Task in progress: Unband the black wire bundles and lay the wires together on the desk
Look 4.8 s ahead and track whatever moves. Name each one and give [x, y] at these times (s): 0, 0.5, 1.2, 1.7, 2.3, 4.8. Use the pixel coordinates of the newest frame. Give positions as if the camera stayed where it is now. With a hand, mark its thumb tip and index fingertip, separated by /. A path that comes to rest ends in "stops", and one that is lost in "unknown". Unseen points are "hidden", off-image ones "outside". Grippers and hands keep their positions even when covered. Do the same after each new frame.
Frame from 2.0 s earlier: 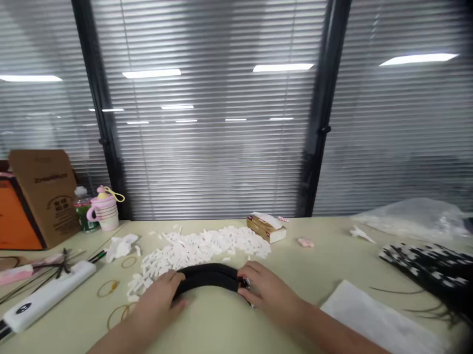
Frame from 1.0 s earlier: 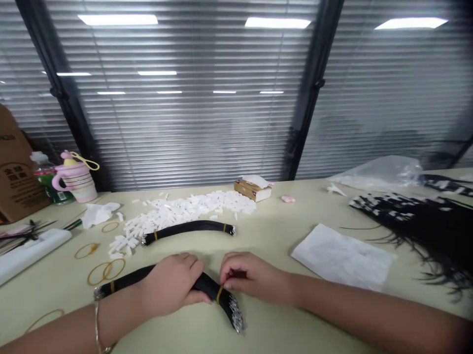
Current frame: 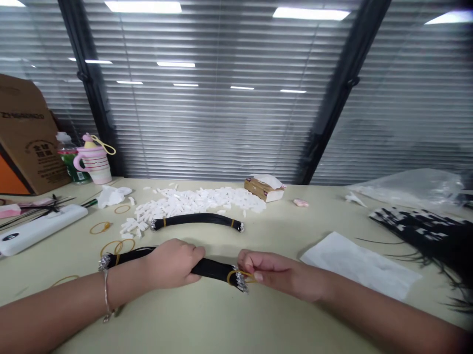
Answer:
black wire bundle: [175, 261] [161, 252] [165, 190] [150, 171] [154, 171] [162, 152]
yellow rubber band: [238, 275] [291, 201] [278, 207] [271, 210] stops
yellow rubber band: [117, 260] [108, 258] [147, 261] [166, 236] [170, 234] [167, 193]
left hand: [196, 274]/[196, 265] [192, 254]/[187, 247] [182, 156]/[169, 172] [154, 142]/[146, 157] [150, 148]/[159, 149] [147, 128]/[154, 127]
right hand: [251, 273]/[254, 279] [295, 198]/[292, 205] [235, 216]/[234, 221] [177, 240]/[174, 239] [181, 234]/[178, 236] [165, 197]/[169, 190]

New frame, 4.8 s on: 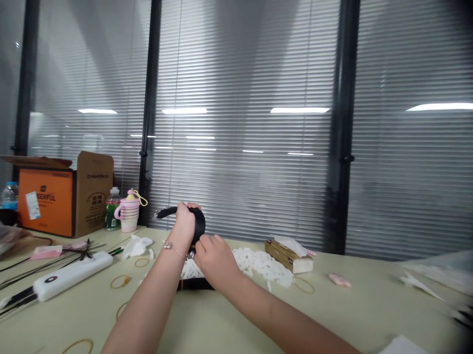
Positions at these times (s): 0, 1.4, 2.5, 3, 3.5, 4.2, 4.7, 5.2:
black wire bundle: [191, 209] hidden hidden [176, 198] [178, 198] [178, 200] [161, 199] [143, 197]
yellow rubber band: [192, 249] hidden [189, 241] [195, 239] [197, 241] [202, 231] [197, 279] [272, 228]
right hand: [191, 253]/[195, 246] [203, 234]/[199, 234] [201, 241]/[197, 244] [201, 237]/[197, 239] [196, 241]/[197, 239] [211, 233]/[213, 242] [200, 266]/[198, 275] [266, 222]/[271, 227]

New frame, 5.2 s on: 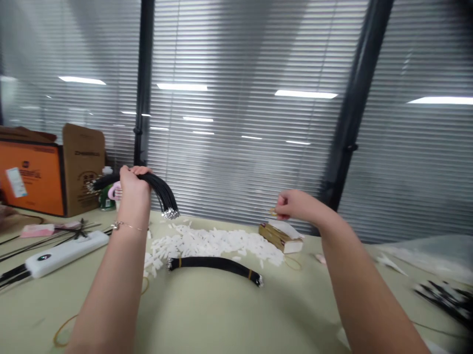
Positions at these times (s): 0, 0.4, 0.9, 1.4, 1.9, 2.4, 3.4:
black wire bundle: [139, 177] [174, 170] [207, 187] [213, 193] [263, 149] [228, 179] [269, 143]
yellow rubber band: [273, 212] hidden hidden hidden hidden hidden [329, 274]
left hand: [126, 156]/[134, 152] [166, 151]/[164, 163] [196, 165]/[204, 165] [201, 172]/[206, 171] [215, 162]/[220, 160] [239, 162]/[240, 154] [217, 144]/[219, 145]
right hand: [268, 207]/[271, 211] [299, 207]/[299, 209] [210, 218]/[207, 209] [218, 208]/[210, 209] [266, 173]/[254, 181] [234, 209]/[233, 208] [289, 176]/[298, 189]

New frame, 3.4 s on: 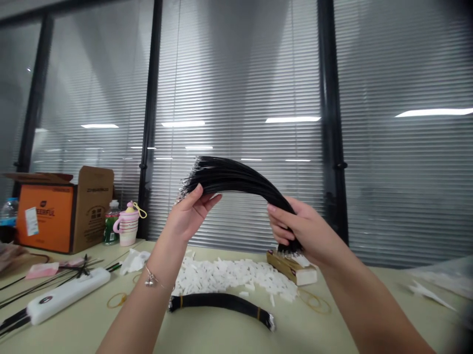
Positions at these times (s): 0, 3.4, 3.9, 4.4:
black wire bundle: [244, 179] [304, 210] [235, 205] [205, 203]
left hand: [203, 182]/[205, 182] [293, 291]/[294, 193] [214, 236]/[216, 166] [245, 203]/[231, 185]

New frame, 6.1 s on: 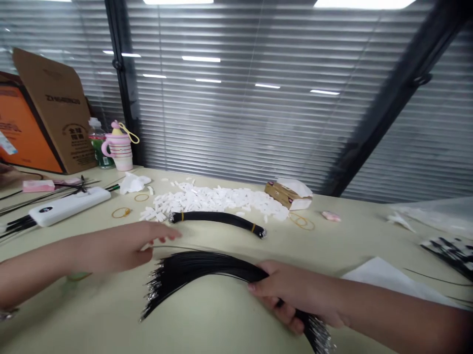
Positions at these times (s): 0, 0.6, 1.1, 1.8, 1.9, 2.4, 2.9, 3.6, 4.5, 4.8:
black wire bundle: [229, 266] [227, 269] [219, 260] [225, 251] [224, 251] [222, 245] [223, 231] stops
black wire bundle: [218, 217] [218, 217] [218, 217] [218, 217] [218, 217] [218, 217] [218, 217] [220, 218] [219, 280] [217, 300]
yellow rubber band: [253, 228] [253, 228] [253, 228] [253, 228] [253, 228] [253, 228] [253, 227] [254, 226] [267, 287] [268, 328]
left hand: [152, 247]/[187, 231] [204, 268]/[202, 268] [204, 265]/[202, 260] [208, 253]/[205, 251] [208, 251]/[204, 249] [209, 249]/[206, 242] [211, 237]/[208, 230] [191, 218]/[190, 213] [183, 316]/[213, 267] [244, 330]/[235, 307]
right hand: [249, 287]/[255, 285] [255, 290]/[257, 298] [247, 277]/[245, 265] [237, 265]/[239, 256] [237, 263]/[239, 254] [236, 258]/[238, 249] [233, 244]/[235, 235] [247, 225]/[249, 221] [256, 285]/[248, 281] [269, 308]/[265, 317]

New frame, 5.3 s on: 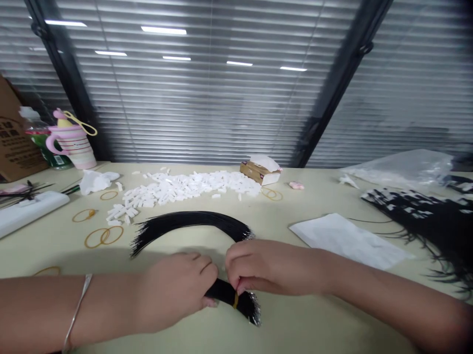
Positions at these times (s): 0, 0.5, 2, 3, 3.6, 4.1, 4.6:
black wire bundle: [185, 282] [184, 284] [173, 282] [136, 287] [134, 221] [141, 250] [132, 232]
yellow rubber band: [236, 299] [235, 300] [314, 224] [272, 203] stops
left hand: [213, 304]/[207, 284] [210, 307]/[205, 284] [201, 293]/[199, 287] [168, 298]/[170, 301] [128, 181]/[118, 167] [132, 205]/[121, 203] [108, 194]/[94, 196]
right hand: [238, 288]/[240, 299] [242, 275]/[244, 299] [307, 217]/[306, 223] [273, 185]/[273, 182] [225, 229]/[204, 205] [205, 215]/[175, 164] [203, 349]/[207, 335]

